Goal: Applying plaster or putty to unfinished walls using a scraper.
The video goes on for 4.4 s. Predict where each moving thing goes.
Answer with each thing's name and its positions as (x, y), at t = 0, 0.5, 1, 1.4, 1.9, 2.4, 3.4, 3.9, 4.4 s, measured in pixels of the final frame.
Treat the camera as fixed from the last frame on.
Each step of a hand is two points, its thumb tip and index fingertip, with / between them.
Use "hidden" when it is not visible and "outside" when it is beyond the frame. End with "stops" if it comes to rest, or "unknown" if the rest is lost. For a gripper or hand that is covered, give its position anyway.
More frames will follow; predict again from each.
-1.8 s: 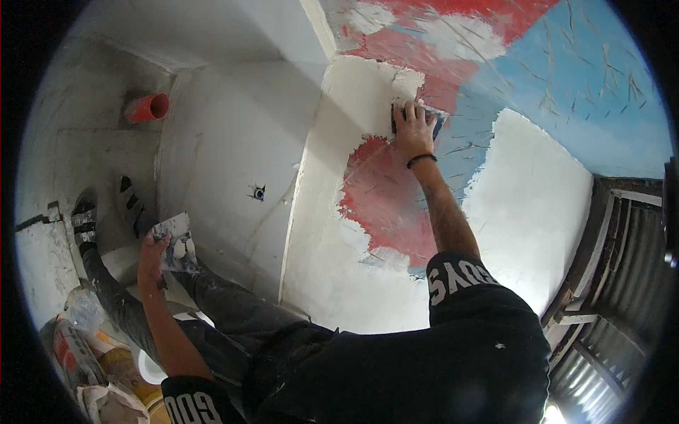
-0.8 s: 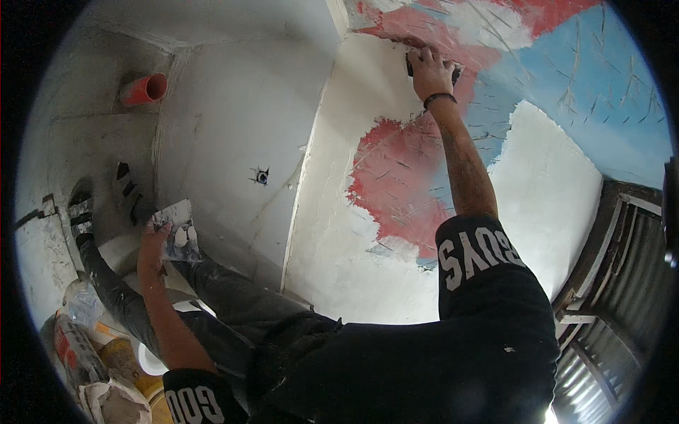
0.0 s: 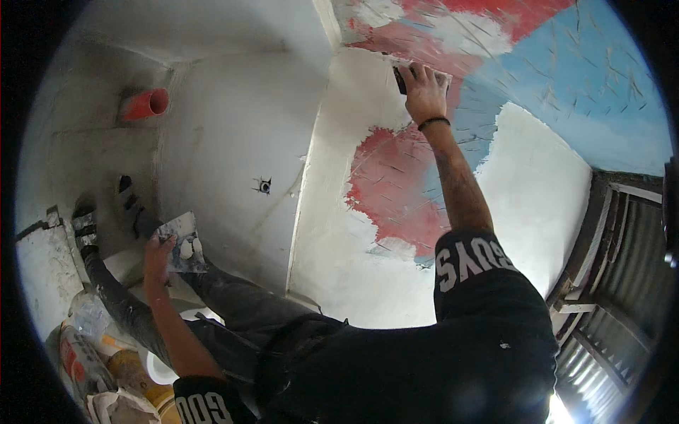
dark blue steel scraper: (421, 81) (416, 75) (407, 122) (408, 78) (402, 122) (406, 100) (410, 137) (407, 71) (372, 175)
shiny silver steel scraper: (180, 243) (178, 243) (176, 247) (178, 244) (176, 247) (177, 245) (179, 240) (178, 246) (163, 243)
left hand: (171, 241)/(167, 232) (169, 240)/(162, 232) (168, 243)/(163, 234) (169, 240)/(160, 233) (165, 241)/(160, 236) (167, 238)/(163, 229) (168, 237)/(161, 228) (164, 241)/(160, 234) (152, 245)/(148, 235)
right hand: (410, 87)/(401, 73) (400, 79)/(396, 70) (400, 126)/(391, 107) (390, 82)/(387, 74) (389, 126)/(383, 110) (392, 104)/(387, 90) (397, 139)/(388, 123) (392, 73)/(388, 62) (367, 183)/(356, 162)

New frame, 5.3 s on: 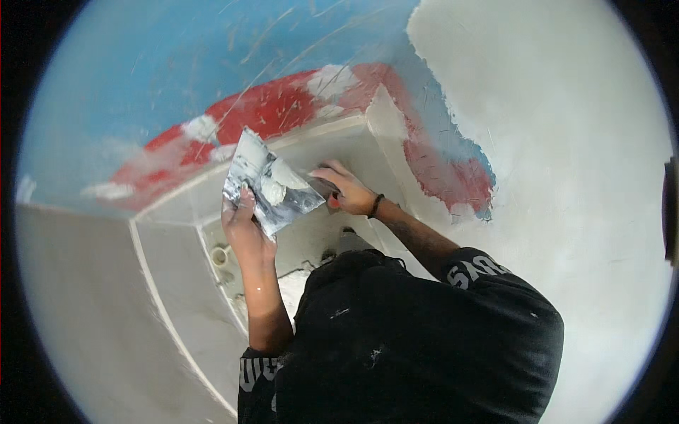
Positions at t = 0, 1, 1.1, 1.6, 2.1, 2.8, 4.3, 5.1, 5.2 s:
dark blue steel scraper: (325, 184) (361, 162) (364, 176) (360, 228) (385, 218) (365, 234) (285, 300) stops
shiny silver steel scraper: (267, 184) (340, 133) (338, 142) (340, 171) (383, 197) (366, 212) (366, 181) (369, 175) (368, 175)
left hand: (248, 189)/(244, 171) (341, 117)/(346, 118) (336, 132)/(344, 133) (346, 161)/(354, 164) (396, 192)/(395, 194) (386, 211)/(385, 209) (369, 176)/(371, 179) (371, 171)/(373, 173) (371, 171)/(373, 174)
right hand: (339, 195)/(316, 174) (356, 174)/(373, 158) (354, 190)/(372, 177) (349, 233)/(374, 224) (376, 228)/(391, 215) (359, 234)/(373, 225) (283, 298)/(288, 295) stops

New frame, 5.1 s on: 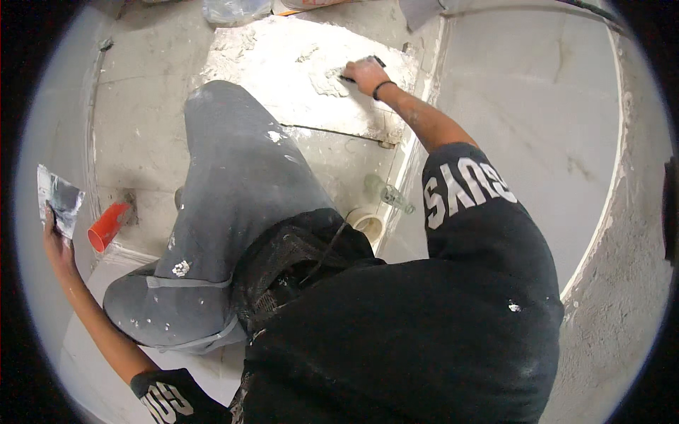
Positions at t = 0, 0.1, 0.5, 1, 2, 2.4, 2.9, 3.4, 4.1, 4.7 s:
dark blue steel scraper: (360, 71) (366, 78) (346, 61) (382, 60) (183, 89) (132, 139) (140, 130) (121, 163) (141, 174) (102, 184)
shiny silver steel scraper: (59, 200) (60, 202) (66, 198) (82, 216) (125, 173) (101, 197) (68, 227) (110, 220) (123, 205) (97, 186)
left hand: (50, 212)/(55, 200) (50, 212)/(55, 199) (54, 205)/(59, 193) (62, 231)/(66, 209) (104, 193)/(108, 159) (89, 214)/(83, 188) (74, 260)/(70, 249) (120, 249)/(95, 221) (104, 216)/(105, 200) (81, 193)/(86, 175)
right hand: (356, 77)/(349, 77) (363, 83)/(354, 83) (343, 68)/(341, 69) (387, 61)/(372, 56) (207, 96)/(150, 83) (175, 172)/(111, 117) (159, 140)/(147, 69) (133, 135)/(113, 128) (186, 152)/(112, 179) (138, 149)/(96, 185)

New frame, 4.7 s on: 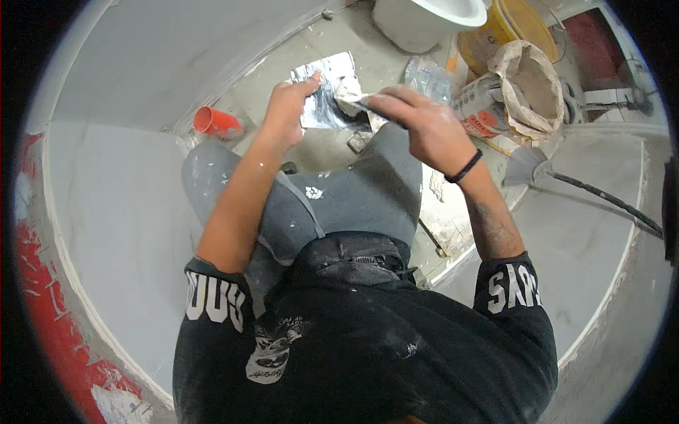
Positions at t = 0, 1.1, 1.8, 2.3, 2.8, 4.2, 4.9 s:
dark blue steel scraper: (371, 106) (400, 81) (369, 100) (360, 80) (367, 105) (373, 93) hidden
shiny silver steel scraper: (330, 94) (320, 87) (320, 89) (314, 82) (310, 78) (245, 93) (234, 162)
left hand: (319, 82)/(329, 80) (307, 76)/(316, 75) (309, 76)/(314, 72) (301, 71)/(307, 70) (289, 73)/(300, 70) (225, 97)/(234, 87) (220, 160)/(226, 151)
right hand: (408, 123)/(375, 103) (404, 93)/(384, 78) (393, 119)/(362, 96) (385, 79)/(354, 71) (390, 121)/(363, 98) (396, 98)/(383, 81) unknown

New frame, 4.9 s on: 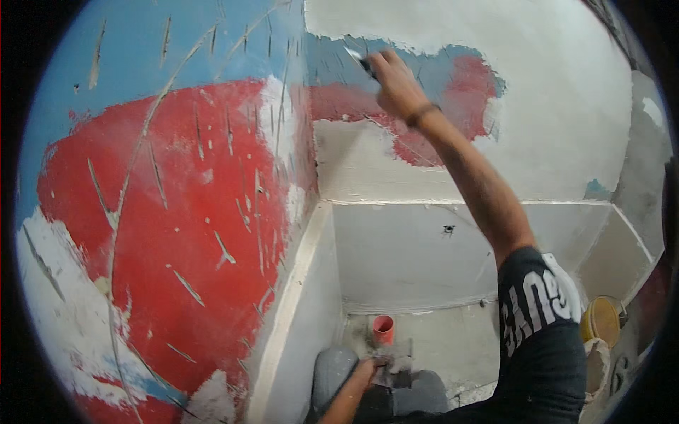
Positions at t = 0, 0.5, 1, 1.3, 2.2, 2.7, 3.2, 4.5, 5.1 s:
dark blue steel scraper: (364, 64) (334, 43) (337, 98) (347, 43) (421, 233) (446, 336) (451, 308) (438, 298) (364, 29)
shiny silver steel scraper: (392, 367) (397, 366) (399, 365) (400, 364) (380, 335) (418, 330) (409, 314) (395, 338) (363, 359)
left hand: (385, 358)/(391, 357) (392, 359)/(398, 357) (392, 359)/(393, 362) (392, 356)/(396, 359) (367, 331)/(369, 324) (409, 327)/(409, 320) (401, 307)/(403, 306) (389, 314)/(391, 317) (357, 354)/(363, 353)
right hand: (380, 84)/(369, 68) (319, 49)/(317, 42) (319, 110)/(317, 103) (332, 50)/(327, 41) (418, 244)/(417, 214) (449, 347)/(442, 327) (461, 319)/(447, 298) (449, 300)/(443, 286) (384, 42)/(364, 21)

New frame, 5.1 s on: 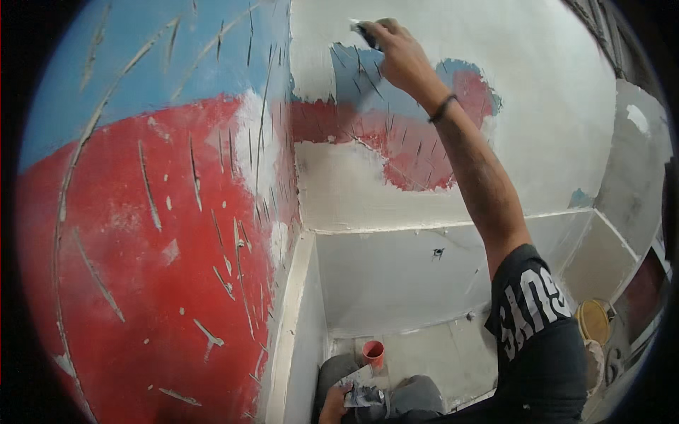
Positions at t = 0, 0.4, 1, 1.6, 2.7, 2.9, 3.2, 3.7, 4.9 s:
dark blue steel scraper: (367, 35) (354, 50) (351, 67) (340, 112) (399, 218) (432, 289) (420, 342) (434, 316) (426, 296)
shiny silver steel scraper: (359, 388) (354, 388) (357, 385) (349, 384) (362, 355) (376, 330) (383, 341) (400, 338) (380, 374)
left hand: (352, 383)/(358, 381) (345, 380)/(351, 377) (349, 384)/(358, 379) (341, 384)/(350, 379) (352, 356)/(352, 346) (362, 331)/(362, 319) (373, 339)/(369, 328) (393, 327)/(395, 324) (376, 365)/(384, 364)
right hand: (389, 52)/(369, 27) (345, 60)/(335, 45) (350, 79)/(336, 62) (325, 126)/(323, 111) (404, 236)/(398, 208) (433, 308)/(433, 277) (429, 353)/(418, 335) (445, 323)/(431, 306) (436, 303)/(425, 279)

